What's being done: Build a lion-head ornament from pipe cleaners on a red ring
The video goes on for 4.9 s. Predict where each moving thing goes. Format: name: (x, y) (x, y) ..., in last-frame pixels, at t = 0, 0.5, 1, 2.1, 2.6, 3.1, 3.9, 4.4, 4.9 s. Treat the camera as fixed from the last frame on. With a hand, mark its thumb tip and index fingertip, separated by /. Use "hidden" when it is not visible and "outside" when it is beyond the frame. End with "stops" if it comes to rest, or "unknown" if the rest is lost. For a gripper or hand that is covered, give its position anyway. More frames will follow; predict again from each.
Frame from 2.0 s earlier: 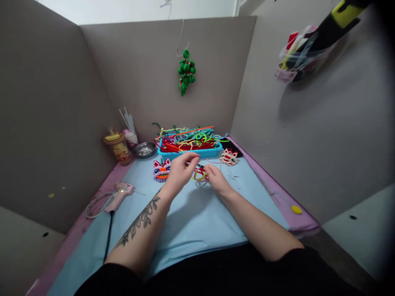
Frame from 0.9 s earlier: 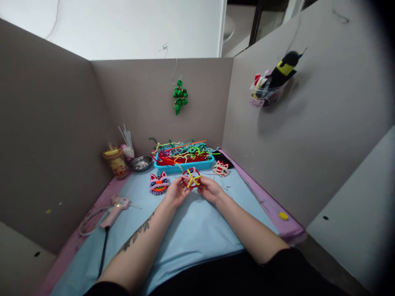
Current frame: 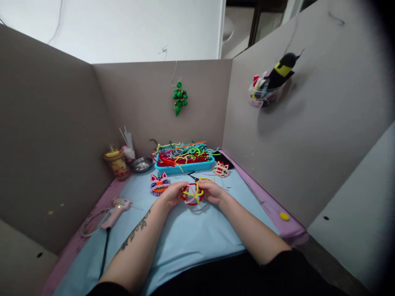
red pipe-cleaner ring with yellow and pink spokes: (193, 195) (189, 180) (193, 180) (195, 183) (193, 185) (186, 181) (194, 187) (194, 192) (194, 194)
left hand: (189, 183)/(188, 189) (181, 174)/(181, 178) (180, 174)/(182, 177) (193, 181)/(193, 181) (190, 181)/(190, 183) (179, 178)/(178, 179) (190, 184)/(191, 186) (194, 184)/(193, 189) (194, 184)/(193, 189)
right hand: (197, 186)/(199, 188) (197, 182)/(195, 181) (200, 177)/(201, 173) (199, 182)/(197, 185) (196, 184)/(194, 184) (193, 182)/(190, 182) (199, 179)/(197, 177) (195, 185)/(190, 182) (196, 185)/(195, 186)

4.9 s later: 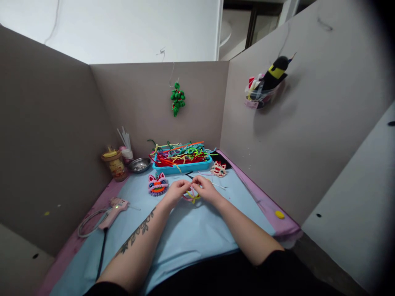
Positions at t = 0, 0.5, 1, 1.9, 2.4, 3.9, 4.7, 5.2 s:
red pipe-cleaner ring with yellow and pink spokes: (191, 194) (192, 189) (196, 186) (194, 196) (193, 199) (193, 190) stops
left hand: (192, 184)/(191, 189) (190, 181)/(190, 181) (194, 187)/(196, 183) (192, 185)/(191, 190) (195, 189)/(192, 193) (193, 185)/(193, 188) stops

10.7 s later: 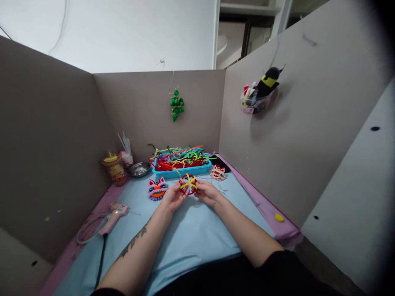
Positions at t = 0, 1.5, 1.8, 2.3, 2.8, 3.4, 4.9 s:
left hand: (181, 183)/(183, 181) (189, 187)/(189, 186) (190, 188)/(191, 187) (189, 188)/(190, 187) (189, 189)/(189, 187) (182, 183)/(183, 183) (188, 183)/(188, 189)
right hand: (194, 184)/(193, 182) (190, 191)/(188, 190) (191, 190)/(187, 191) (191, 190)/(187, 191) (190, 190)/(186, 192) (199, 177)/(196, 178) (194, 187)/(193, 190)

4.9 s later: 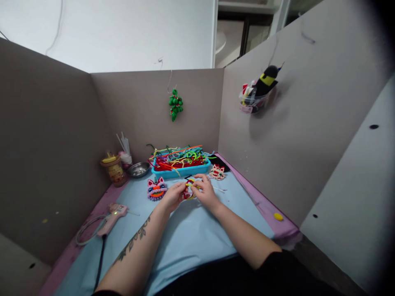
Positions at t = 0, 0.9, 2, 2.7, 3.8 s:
left hand: (187, 183)/(187, 189) (188, 186)/(187, 188) (180, 184)/(182, 182) (180, 189)/(182, 183) (189, 187)/(188, 184)
right hand: (193, 187)/(192, 189) (193, 187)/(192, 188) (196, 181)/(198, 183) (200, 176)/(197, 175) (194, 188)/(192, 187)

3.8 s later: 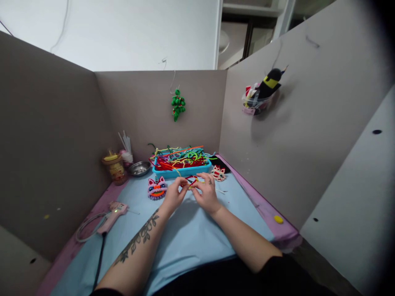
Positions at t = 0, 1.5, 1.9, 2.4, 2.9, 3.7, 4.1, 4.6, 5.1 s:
red pipe-cleaner ring with yellow and pink spokes: (192, 183) (191, 191) (192, 191) (190, 192) (191, 192) stops
left hand: (189, 187)/(188, 184) (189, 189)/(185, 185) (190, 189)/(189, 191) (190, 189)/(191, 189) (191, 191)/(190, 194) (189, 189)/(188, 192) (190, 190)/(189, 193) (190, 190)/(191, 194) (194, 189)/(190, 190)

